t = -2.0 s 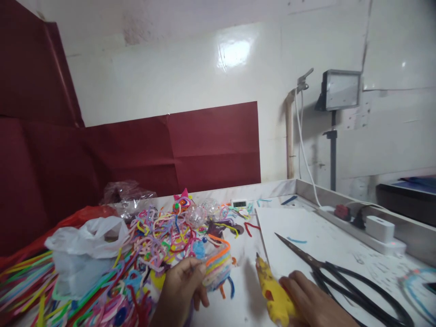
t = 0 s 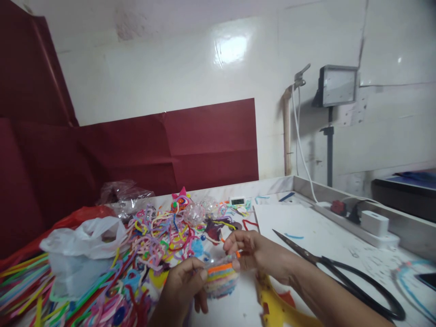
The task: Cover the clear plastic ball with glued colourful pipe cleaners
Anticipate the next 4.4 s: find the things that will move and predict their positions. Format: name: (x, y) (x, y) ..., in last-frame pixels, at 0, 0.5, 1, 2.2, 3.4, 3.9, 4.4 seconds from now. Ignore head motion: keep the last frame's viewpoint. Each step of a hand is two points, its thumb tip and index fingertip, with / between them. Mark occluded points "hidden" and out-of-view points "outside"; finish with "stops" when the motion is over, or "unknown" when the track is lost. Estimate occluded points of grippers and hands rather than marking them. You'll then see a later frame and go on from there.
left hand: (211, 267)/(207, 278) (213, 270)/(209, 281) (212, 268)/(212, 281) (210, 272)/(212, 284) (214, 272)/(204, 283) (204, 266)/(197, 280) (201, 265)/(194, 280)
right hand: (231, 274)/(227, 254) (238, 277)/(234, 254) (242, 275)/(237, 251) (232, 271)/(217, 256) (223, 259)/(224, 269) (230, 260)/(224, 260) (239, 258)/(234, 265)

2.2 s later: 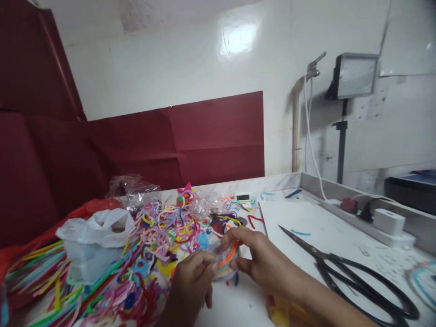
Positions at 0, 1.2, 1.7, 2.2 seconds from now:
left hand: (216, 263)/(218, 274) (220, 264)/(211, 273) (210, 257)/(204, 271) (208, 256)/(201, 270)
right hand: (238, 263)/(224, 249) (229, 252)/(230, 261) (236, 252)/(231, 252) (246, 251)/(241, 257)

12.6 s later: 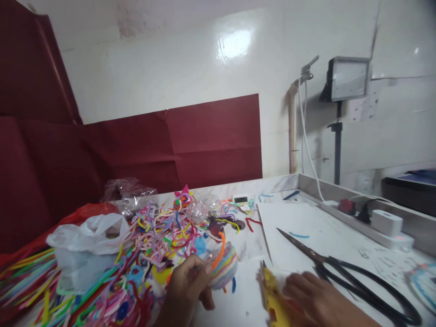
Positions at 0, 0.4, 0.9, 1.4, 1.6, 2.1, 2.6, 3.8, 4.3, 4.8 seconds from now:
clear plastic ball wrapped with pipe cleaners: (221, 267) (228, 277) (228, 277) (229, 278) (230, 280) (232, 283) (231, 283) (222, 271) (222, 274) (217, 271)
yellow hot glue gun: (275, 302) (282, 318) stops
left hand: (213, 262)/(208, 281) (219, 271)/(213, 288) (220, 271)/(213, 289) (220, 273)/(211, 288) (220, 273)/(211, 288) (217, 274)/(209, 287) (214, 275)/(208, 289) (218, 277)/(225, 277) (215, 274)/(215, 289) (215, 279)/(216, 288)
right hand: (289, 301)/(275, 298) (232, 255)/(233, 264) (244, 259)/(242, 269) (249, 264)/(243, 260) (240, 271)/(237, 259) (240, 273)/(240, 270) (241, 271)/(241, 270) (229, 271)/(229, 284) (229, 273)/(221, 271) (227, 278)/(219, 274)

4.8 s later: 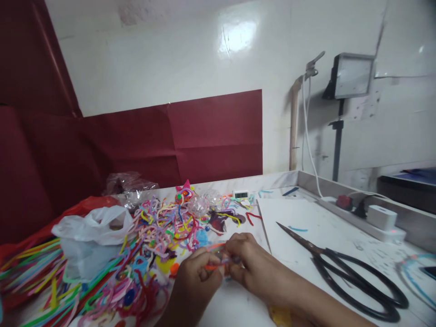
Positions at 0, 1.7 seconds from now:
yellow hot glue gun: (281, 315) (290, 287)
left hand: (219, 268)/(220, 275) (212, 252)/(210, 258)
right hand: (231, 266)/(223, 263) (286, 276)/(277, 280)

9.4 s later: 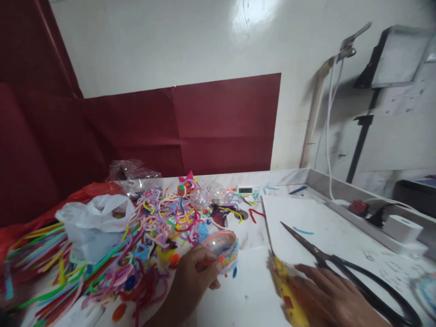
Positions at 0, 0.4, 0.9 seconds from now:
left hand: (221, 261)/(219, 271) (217, 267)/(218, 280) (216, 275)/(221, 281)
right hand: (309, 306)/(284, 282) (232, 266)/(221, 259) (234, 270)/(227, 277)

